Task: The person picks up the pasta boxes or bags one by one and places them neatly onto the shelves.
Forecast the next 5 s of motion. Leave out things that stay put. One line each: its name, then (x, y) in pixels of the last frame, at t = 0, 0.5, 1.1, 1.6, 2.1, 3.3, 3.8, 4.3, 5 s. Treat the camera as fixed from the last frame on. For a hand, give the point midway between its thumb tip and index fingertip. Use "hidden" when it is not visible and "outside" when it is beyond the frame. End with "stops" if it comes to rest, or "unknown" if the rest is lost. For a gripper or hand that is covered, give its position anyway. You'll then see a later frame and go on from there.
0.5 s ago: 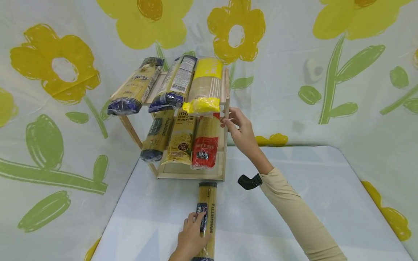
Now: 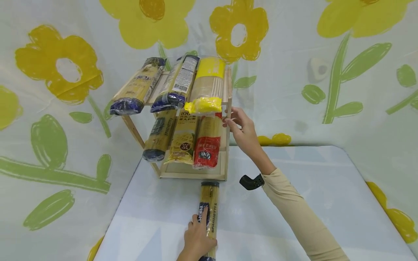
clear spaghetti bag with dark blue label: (208, 221) (206, 220) (198, 214) (195, 202) (194, 191) (193, 185) stops
left hand: (210, 225) (204, 223) (194, 216) (192, 202) (191, 188) (191, 166) unknown

